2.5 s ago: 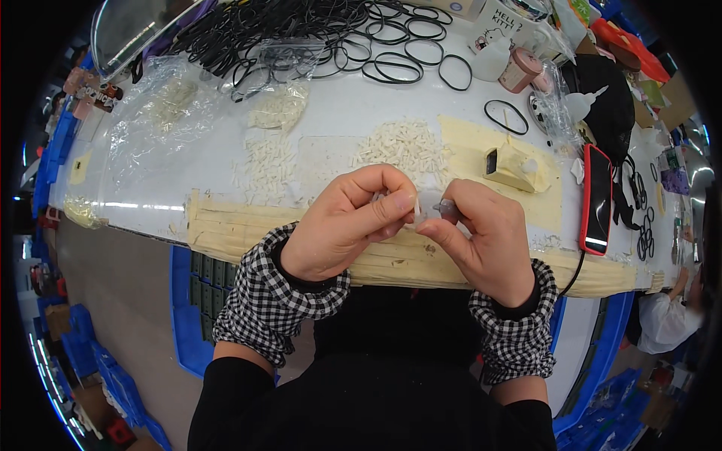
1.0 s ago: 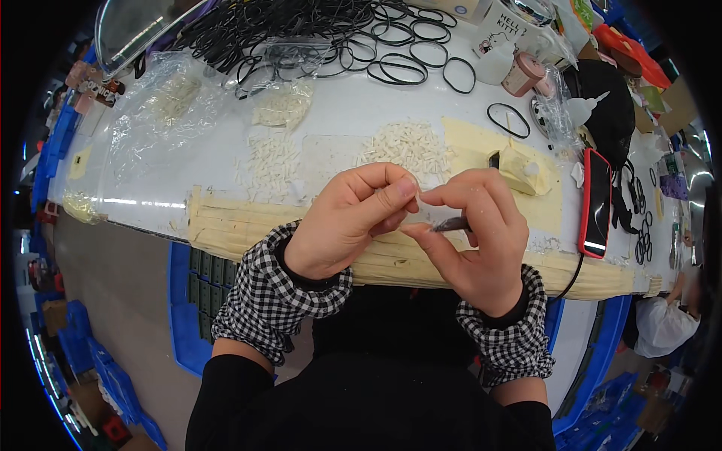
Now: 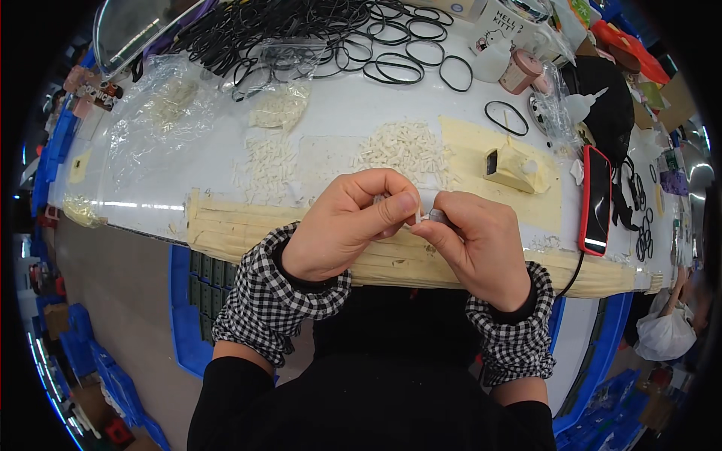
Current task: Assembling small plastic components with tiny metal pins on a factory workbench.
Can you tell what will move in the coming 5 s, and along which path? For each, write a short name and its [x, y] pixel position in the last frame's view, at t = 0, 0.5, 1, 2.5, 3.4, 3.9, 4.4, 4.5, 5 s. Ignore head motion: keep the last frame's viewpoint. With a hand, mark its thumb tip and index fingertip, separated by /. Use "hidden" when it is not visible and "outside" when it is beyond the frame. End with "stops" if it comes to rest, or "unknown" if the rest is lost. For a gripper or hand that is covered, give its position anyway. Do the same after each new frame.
small metal craft knife: [438, 215] [438, 216] [466, 191] [434, 207] [482, 183] [436, 185] [452, 191] [452, 194] [448, 199]
small white plastic piece: hidden hidden [378, 178] [413, 211] hidden hidden hidden hidden hidden
small white plastic piece: hidden hidden hidden hidden [398, 180] [393, 163] [417, 189] stops
handful of white plastic pieces: hidden hidden [368, 188] hidden [379, 198] [371, 190] hidden hidden hidden
left hand: [409, 197]/[414, 213] [410, 199]/[414, 214] [369, 157]/[388, 166] [403, 182]/[406, 209] [387, 161]/[402, 177] [377, 156]/[395, 161] [404, 181]/[415, 193] stops
right hand: [410, 232]/[444, 227] [410, 233]/[445, 227] [444, 195]/[462, 193] [405, 225]/[441, 213] [456, 186]/[473, 184] [438, 190]/[447, 182] [420, 197]/[435, 192] [418, 196]/[433, 192] [414, 195]/[430, 189]

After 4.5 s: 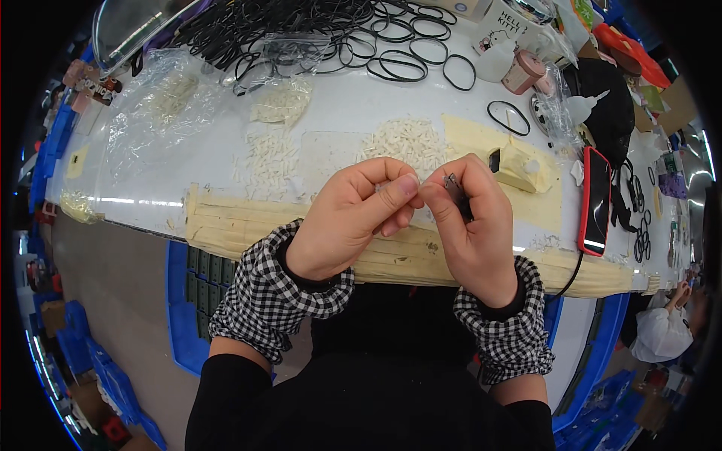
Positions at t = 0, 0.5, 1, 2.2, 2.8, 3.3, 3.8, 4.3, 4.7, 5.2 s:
small metal craft knife: [456, 192] [451, 197] [439, 199] [469, 210] [444, 206] [441, 210] [442, 211] [470, 203] [458, 201] [444, 198]
small white plastic piece: [420, 186] [418, 184] [415, 197] [419, 185] [423, 206] [422, 209] [422, 210] hidden hidden hidden
left hand: [408, 176]/[419, 191] [407, 174]/[417, 188] [403, 178]/[413, 200] [401, 175]/[412, 191] [413, 191]/[418, 208] [411, 193]/[414, 211] [408, 190]/[409, 207] [363, 151]/[381, 179] [401, 167]/[416, 182] [389, 156]/[398, 168]
right hand: [421, 193]/[436, 189] [417, 192]/[433, 187] [407, 216]/[443, 204] [425, 208]/[433, 184] [413, 220]/[451, 214] [413, 225]/[448, 219] [419, 223]/[451, 218] [467, 203]/[471, 192] [458, 205]/[462, 189] [455, 199]/[450, 180]

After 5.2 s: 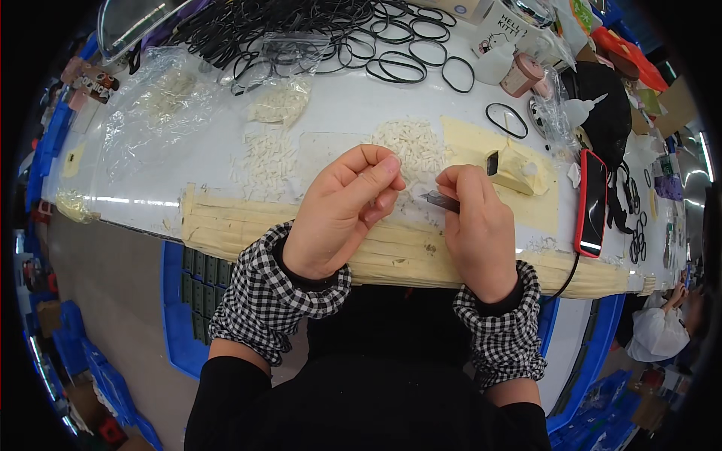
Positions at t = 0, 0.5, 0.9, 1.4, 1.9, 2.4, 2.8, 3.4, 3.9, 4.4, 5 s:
small metal craft knife: [442, 201] [486, 218] [456, 200] [438, 208] [456, 197] [427, 189] [459, 197] [462, 228] [455, 212] [438, 208] [438, 213]
small white plastic piece: [397, 161] [425, 187] [419, 192] [419, 210] [415, 200] hidden hidden hidden hidden hidden hidden
small white plastic piece: hidden hidden hidden hidden hidden hidden [428, 186] [415, 181] [419, 196] [418, 217] [419, 221]
left hand: [389, 158]/[397, 170] [413, 192]/[424, 192] [402, 176]/[410, 195] [410, 190]/[415, 207] [400, 180]/[406, 201] [358, 151]/[380, 157] [406, 179]/[426, 194] [405, 184]/[414, 196] [407, 183]/[413, 189] [410, 198]/[419, 209] [412, 203]/[417, 213]
right hand: [453, 201]/[449, 182] [437, 197]/[436, 181] [414, 218]/[438, 200] [410, 222]/[449, 218] [429, 209]/[462, 209] [424, 197]/[436, 191] [435, 193]/[446, 183] [430, 203]/[424, 179] [414, 219]/[432, 200] [411, 225]/[444, 214] [412, 229]/[444, 219]

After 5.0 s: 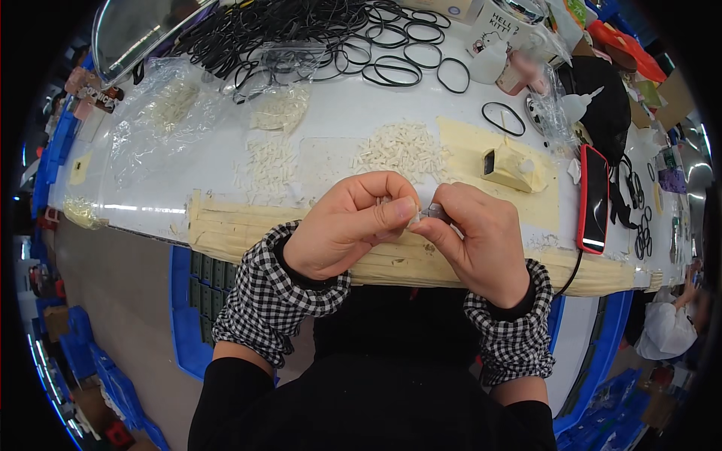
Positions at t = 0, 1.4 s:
small metal craft knife: [434, 212] [462, 235]
small white plastic piece: [414, 220] [419, 191]
left hand: [407, 201]/[412, 211] [403, 186]/[419, 196]
right hand: [409, 229]/[441, 218] [434, 197]/[435, 184]

